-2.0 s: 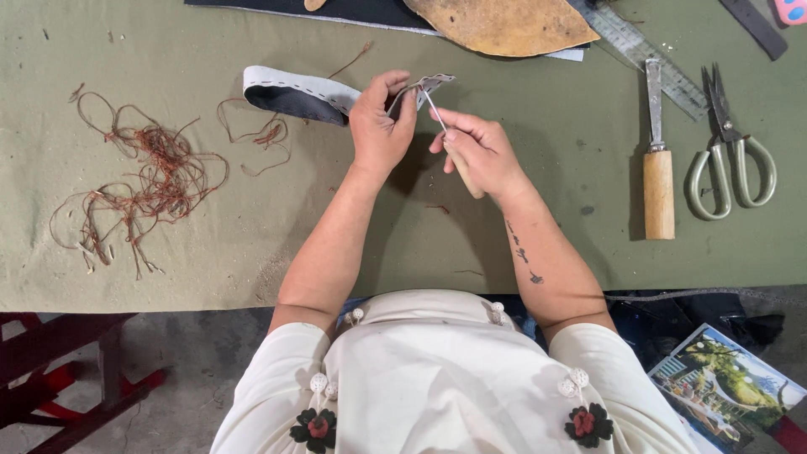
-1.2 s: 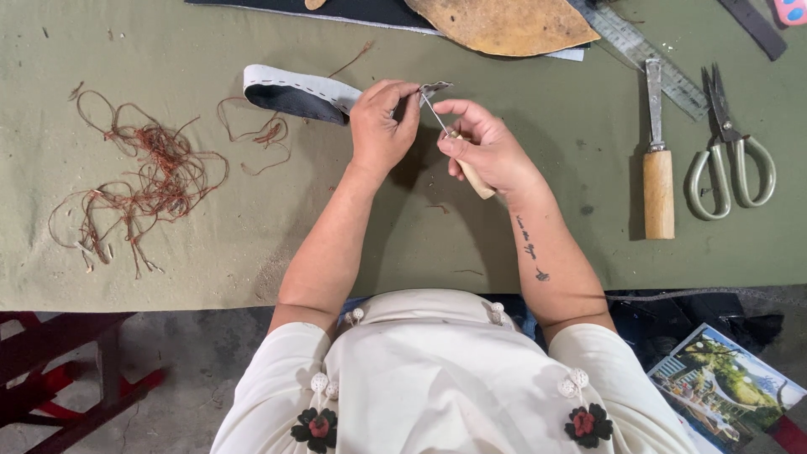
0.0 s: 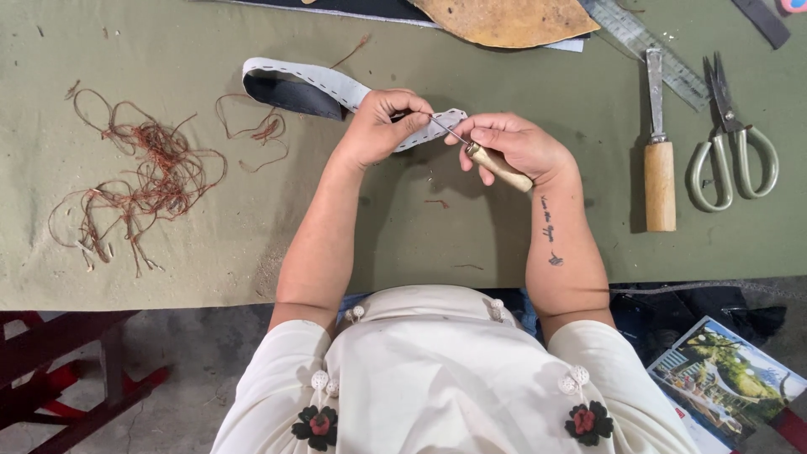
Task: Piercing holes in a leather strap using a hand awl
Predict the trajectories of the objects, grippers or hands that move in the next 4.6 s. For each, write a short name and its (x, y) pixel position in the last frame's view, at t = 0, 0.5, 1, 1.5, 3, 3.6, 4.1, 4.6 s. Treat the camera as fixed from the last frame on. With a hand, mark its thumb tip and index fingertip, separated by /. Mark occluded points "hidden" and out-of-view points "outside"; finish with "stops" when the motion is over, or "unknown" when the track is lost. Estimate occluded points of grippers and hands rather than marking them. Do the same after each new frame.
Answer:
wooden-handled awl: (484, 156) (484, 156) (474, 150) (466, 133) (474, 115) (456, 130) (467, 102) (459, 108)
left hand: (430, 118)/(433, 118) (432, 119)/(431, 121) (421, 97)/(424, 101) (414, 92)/(419, 101) (428, 105)/(423, 74) (419, 97)/(421, 82) (399, 84)/(400, 73) (395, 80)/(397, 71)
right hand: (473, 134)/(451, 138) (470, 130)/(448, 138) (463, 125)/(442, 123) (457, 129)/(439, 117) (446, 112)/(449, 101) (441, 121)/(432, 124) (452, 110)/(460, 76) (449, 113)/(447, 83)

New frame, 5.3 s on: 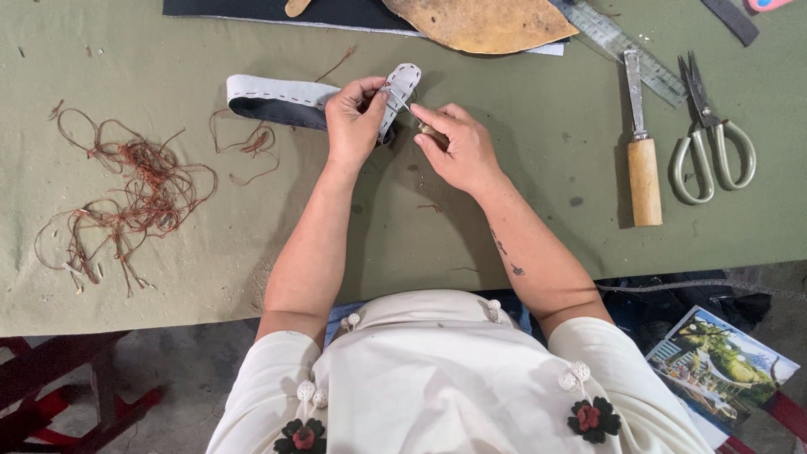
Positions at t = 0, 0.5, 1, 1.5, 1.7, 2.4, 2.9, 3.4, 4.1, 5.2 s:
white and black leather strap: (293, 93) (294, 93) (294, 94) (294, 87) (296, 87) (302, 89) (276, 90) (256, 94) (332, 117) (400, 72)
wooden-handled awl: (429, 130) (428, 128) (428, 130) (429, 130) (430, 129) (433, 120) (523, 83) (593, 77) (463, 119) (504, 93)
long brown stitching thread: hidden hidden hidden hidden hidden (414, 100) (444, 68) (439, 79) (441, 104) (412, 82)
left hand: (384, 93)/(386, 82) (385, 93)/(387, 84) (387, 95)/(388, 81) (394, 98)/(392, 86) (395, 98)/(393, 86) (402, 105)/(403, 95) (350, 80)/(352, 75) (275, 69)/(272, 72) (430, 124)/(425, 123) (344, 75)/(325, 84)
right hand: (423, 137)/(413, 111) (422, 137)/(413, 110) (422, 136)/(412, 110) (421, 136)/(411, 110) (421, 136)/(414, 111) (426, 124)/(426, 101) (523, 74)/(527, 50) (604, 58)/(623, 36) (430, 133)/(455, 74) (480, 107)/(491, 59)

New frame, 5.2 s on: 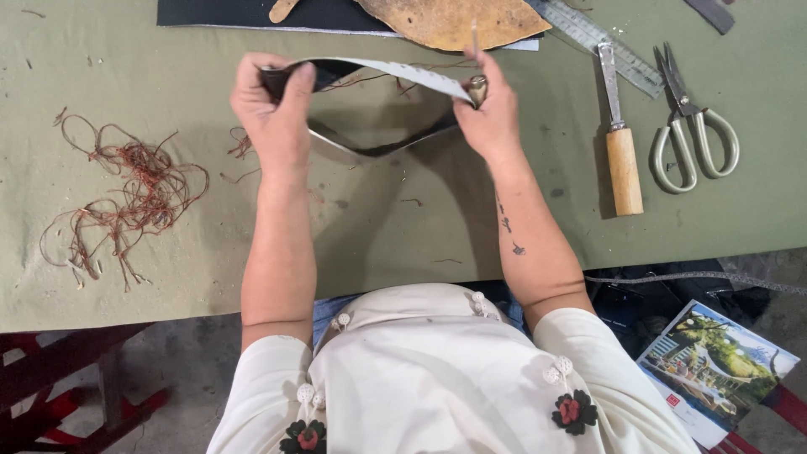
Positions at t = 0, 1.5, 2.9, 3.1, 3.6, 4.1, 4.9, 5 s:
white and black leather strap: (372, 67) (428, 49) (421, 51) stops
wooden-handled awl: (478, 86) (492, 84) (394, 143) (397, 140) (396, 143) (397, 147) (401, 139) (402, 139)
long brown stitching thread: (385, 76) (398, 73) (404, 68) stops
left hand: (313, 68)/(296, 77) (339, 94)/(339, 97) (367, 110)/(360, 97) (365, 109)/(359, 95) (370, 118)/(365, 104) (370, 121)/(368, 108) (363, 111)/(357, 105) (365, 112)/(357, 106)
right hand: (456, 100)/(464, 53) (481, 87)/(490, 56) (390, 148)/(376, 122) (391, 145)/(379, 120) (390, 149)/(378, 125) (390, 150)/(376, 126) (393, 144)/(382, 120) (393, 145)/(381, 121)

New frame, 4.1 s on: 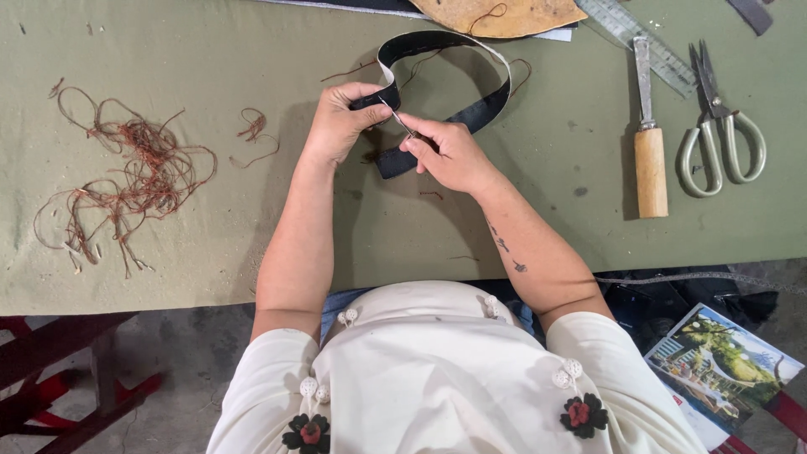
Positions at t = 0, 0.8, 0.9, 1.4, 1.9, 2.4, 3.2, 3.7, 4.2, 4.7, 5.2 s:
wooden-handled awl: (419, 139) (424, 130) (424, 130) (424, 132) (422, 133) (422, 138) (423, 139) (421, 138) (421, 138) (421, 136) (434, 118)
long brown stitching thread: (432, 54) (432, 54) (432, 54) (432, 54) (432, 54) (432, 54) (432, 54) (432, 54) (432, 54) (431, 54) (334, 77)
left hand: (392, 110)/(390, 96) (386, 99)/(379, 92) (387, 99)/(379, 93) (388, 102)/(383, 95) (382, 99)/(386, 93) (383, 94)/(384, 101) (380, 96)/(388, 97) (385, 97)/(391, 98) (391, 100)/(396, 101) (396, 104)/(401, 102) (399, 115)/(396, 91)
right hand: (412, 141)/(397, 115) (416, 136)/(404, 110) (415, 136)/(404, 110) (415, 136)/(404, 110) (416, 137)/(404, 112) (414, 140)/(403, 114) (411, 142)/(402, 114) (411, 140)/(404, 114) (411, 142)/(405, 115) (412, 140)/(406, 113) (428, 121)/(425, 93)

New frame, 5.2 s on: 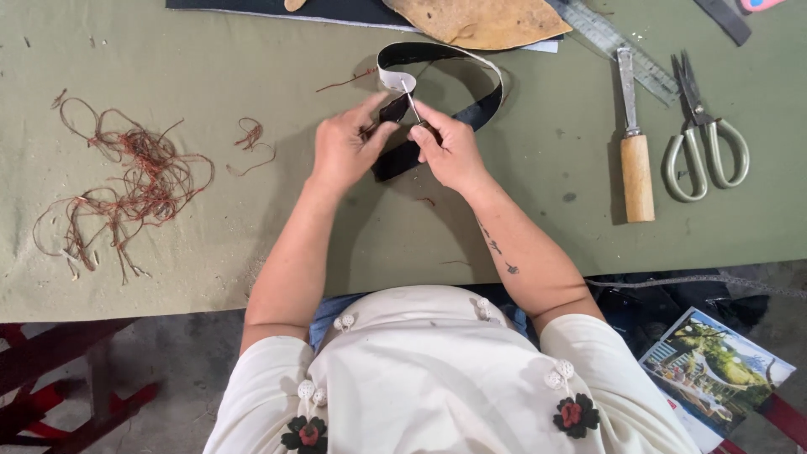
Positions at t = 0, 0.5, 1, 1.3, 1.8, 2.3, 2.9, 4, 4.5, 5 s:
wooden-handled awl: (424, 126) (455, 103) (427, 122) (426, 125) (417, 131) (419, 134) (407, 148) (413, 141) stops
long brown stitching thread: (327, 87) (251, 104) (274, 111) (291, 116) (291, 116) (285, 119) stops
left hand: (388, 123)/(385, 100) (68, 125)/(64, 120) (333, 108)/(333, 93) (398, 101)/(403, 106) (388, 108)/(394, 84) (359, 93)/(369, 75) (363, 96)/(363, 85) (391, 115)/(387, 119) (392, 123)/(385, 124) (397, 119)/(394, 119)
right hand: (418, 129)/(414, 102) (444, 101)/(446, 71) (415, 125)/(412, 97) (410, 125)/(410, 102) (403, 135)/(403, 111) (405, 139)/(404, 117) (396, 155)/(391, 135) (397, 144)/(396, 125) (394, 146)/(391, 138) (400, 142)/(395, 137)

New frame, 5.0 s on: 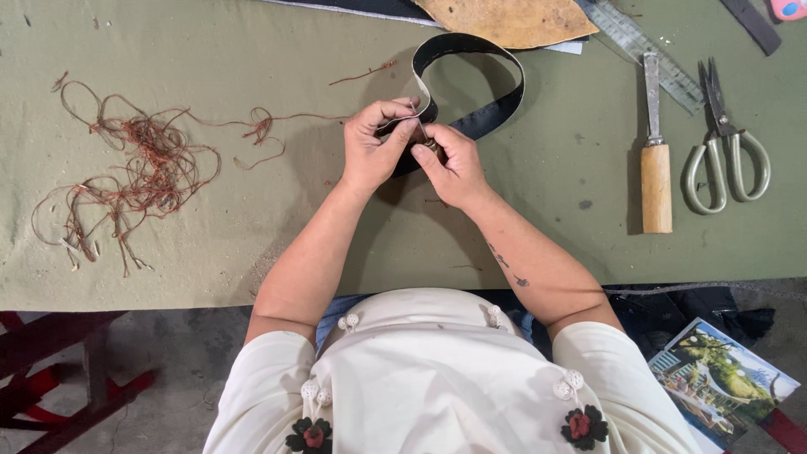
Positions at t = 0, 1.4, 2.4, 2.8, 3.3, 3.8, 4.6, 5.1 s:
white and black leather strap: (479, 44) (470, 43) (458, 43) (469, 45) (470, 47) (457, 46) (444, 43) (439, 43)
wooden-handled awl: (432, 148) (424, 145) (420, 169) (444, 140) (463, 153) (514, 145) (596, 112) (608, 97)
long brown stitching thread: (299, 115) (299, 115) (288, 120) (294, 119) (304, 122) (427, 88) (450, 66) (465, 50)
left hand: (414, 119)/(411, 119) (391, 99)/(394, 99) (357, 83)/(361, 89) (392, 96)/(392, 99) (406, 103)/(407, 103) (366, 83)/(368, 86) (320, 68)/(324, 71) (327, 74)/(326, 77)
right hand: (417, 144)/(411, 138) (414, 145)/(409, 115) (408, 163)/(395, 129) (417, 140)/(419, 125) (442, 126)/(443, 124) (517, 107)/(509, 101) (641, 67)/(637, 25) (581, 67)/(612, 55)

